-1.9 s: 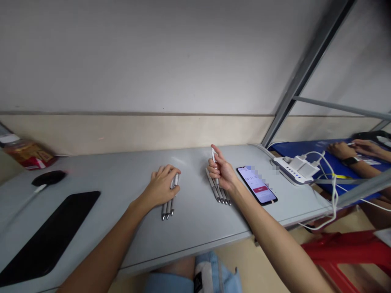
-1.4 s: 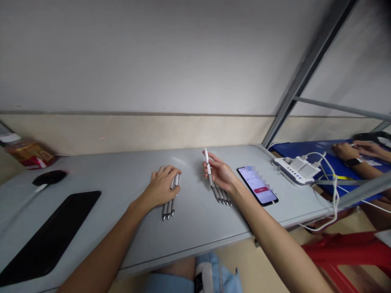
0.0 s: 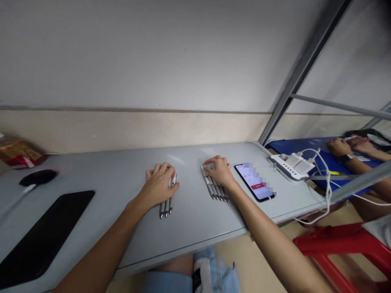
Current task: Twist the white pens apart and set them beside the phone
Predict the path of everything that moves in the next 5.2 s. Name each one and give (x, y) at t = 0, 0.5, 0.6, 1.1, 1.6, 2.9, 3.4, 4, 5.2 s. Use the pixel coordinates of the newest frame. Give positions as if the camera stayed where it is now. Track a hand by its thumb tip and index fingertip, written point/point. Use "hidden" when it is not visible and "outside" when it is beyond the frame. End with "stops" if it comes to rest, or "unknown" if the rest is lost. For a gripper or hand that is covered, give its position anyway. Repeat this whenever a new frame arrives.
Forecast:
white pen with gray grip: (173, 193) (173, 193) (173, 192) (181, 194) (190, 171) (189, 170) (189, 170) (190, 171) (188, 168)
left hand: (176, 182)/(174, 180) (178, 183)/(174, 179) (178, 184)/(173, 181) (189, 183)/(186, 186) (181, 174)/(182, 174) (179, 173)/(179, 177) (180, 173)/(181, 173) (181, 174)/(182, 176) (178, 172)/(182, 172)
right hand: (205, 168)/(204, 165) (204, 168)/(202, 166) (204, 167)/(202, 166) (192, 183)/(183, 175) (199, 164)/(203, 177) (198, 166)/(199, 174) (198, 168)/(195, 164) (199, 172)/(195, 170) (202, 166)/(195, 165)

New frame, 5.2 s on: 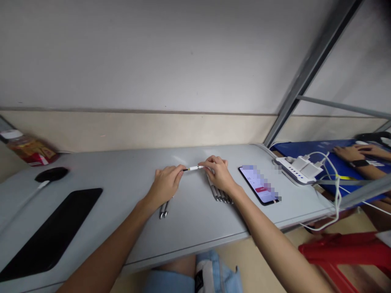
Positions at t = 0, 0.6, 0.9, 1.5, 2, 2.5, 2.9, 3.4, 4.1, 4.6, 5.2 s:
white pen with gray grip: (192, 168) (193, 171) (192, 171) (191, 169) (192, 171) (190, 171) (192, 172) (198, 166) (222, 165) (221, 166) (212, 177)
white pen with gray grip: (167, 208) (167, 208) (167, 208) (167, 208) (167, 208) (167, 208) (167, 208) (167, 208) (168, 200) (171, 192) (171, 193)
left hand: (182, 173)/(186, 172) (184, 174)/(186, 175) (183, 173)/(185, 176) (181, 173)/(183, 176) (183, 174)/(184, 176) (183, 174)/(185, 176) (182, 175)/(183, 180) (184, 174)/(187, 172) (174, 181)/(178, 173) (172, 179)/(177, 175) (176, 179)/(177, 175)
right hand: (206, 168)/(198, 166) (202, 166)/(198, 169) (201, 167)/(202, 177) (201, 171)/(200, 172) (202, 168)/(202, 177) (201, 171)/(201, 174) (199, 173)/(199, 175) (206, 160)/(205, 164) (222, 150)/(219, 146) (220, 151)/(220, 151) (207, 157)/(205, 158)

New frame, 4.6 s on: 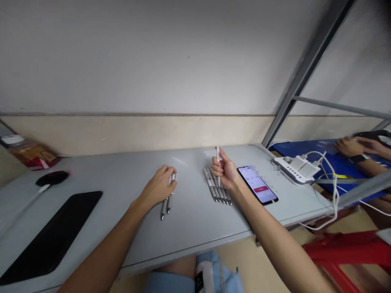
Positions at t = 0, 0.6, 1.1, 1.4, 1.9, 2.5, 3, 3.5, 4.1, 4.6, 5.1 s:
white pen with gray grip: (219, 167) (210, 178) (202, 183) (202, 186) (206, 185) stops
white pen with gray grip: (171, 194) (171, 195) (171, 195) (171, 195) (171, 195) (171, 195) (171, 195) (170, 207) (172, 195) (190, 179) (193, 171)
left hand: (172, 180)/(176, 177) (175, 180)/(177, 176) (177, 182)/(176, 176) (178, 181)/(176, 176) (193, 190)/(197, 184) (200, 198)/(207, 188) (201, 197)/(208, 184) (186, 181)/(187, 175) (179, 183)/(179, 182) (192, 181)/(192, 179) (186, 175)/(186, 175)
right hand: (219, 152)/(218, 152) (206, 159)/(203, 159) (197, 168)/(197, 169) (197, 173)/(199, 169) (209, 169)/(204, 168) (206, 172)/(205, 170) (207, 171)/(205, 170) (212, 165)/(209, 164) (211, 165)/(209, 165) (198, 175)/(195, 175) (202, 166)/(206, 180)

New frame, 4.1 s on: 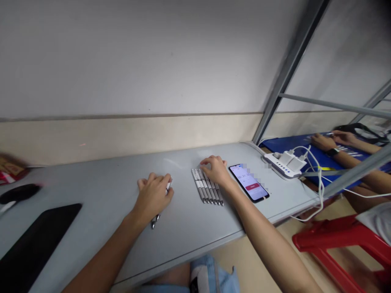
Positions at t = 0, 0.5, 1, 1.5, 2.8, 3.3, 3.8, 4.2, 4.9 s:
white pen with gray grip: (163, 201) (181, 182) (184, 174) (183, 173) (183, 176) (181, 171) (181, 173) stops
left hand: (170, 188)/(170, 186) (183, 184)/(183, 182) (176, 179)/(177, 178) (169, 178)/(172, 182) (176, 180)/(177, 181) (173, 178)/(179, 175) (169, 179)/(174, 176) (172, 180)/(176, 181) (172, 179)/(174, 178)
right hand: (203, 166)/(201, 166) (188, 178)/(186, 178) (193, 168)/(197, 183) (189, 173)/(188, 172) (193, 174)/(189, 176) (197, 168)/(195, 169) (197, 169)/(195, 167) (191, 176)/(187, 172) (193, 170)/(194, 181)

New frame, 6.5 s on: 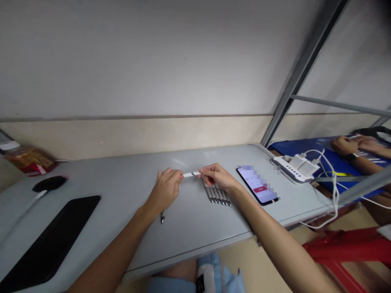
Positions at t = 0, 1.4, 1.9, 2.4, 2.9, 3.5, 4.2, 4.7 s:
white pen with gray grip: (192, 173) (215, 168) (199, 181) (201, 186) stops
white pen with gray grip: (162, 217) (162, 217) (162, 217) (162, 217) (167, 199) (176, 192) (186, 171) (185, 173)
left hand: (181, 177)/(182, 182) (171, 183)/(171, 178) (172, 183)/(172, 179) (172, 182)/(172, 178) (172, 185)/(171, 179) (185, 181)/(187, 180) (180, 176)/(182, 177) (172, 177)/(175, 182)
right hand: (199, 171)/(199, 180) (214, 155)/(213, 151) (195, 170)/(195, 169) (197, 173)/(197, 168) (200, 175)/(197, 170) (193, 181)/(186, 171) (199, 163)/(203, 177) (197, 168)/(201, 180)

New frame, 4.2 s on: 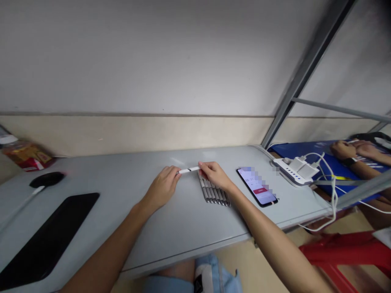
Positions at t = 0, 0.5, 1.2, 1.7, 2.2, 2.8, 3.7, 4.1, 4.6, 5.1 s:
left hand: (180, 175)/(182, 176) (173, 176)/(176, 181) (182, 178)/(182, 180) (181, 177)/(183, 178) (181, 177)/(179, 184) (183, 178)/(184, 180) (180, 176)/(182, 176) (183, 177)/(183, 180) stops
right hand: (200, 163)/(204, 177) (198, 167)/(201, 180) (196, 174)/(196, 168) (198, 173)/(197, 173) (200, 175)/(197, 174) (199, 174)/(197, 174) (201, 171)/(197, 169) (199, 172)/(195, 170) (198, 170)/(195, 176) (199, 174)/(199, 176)

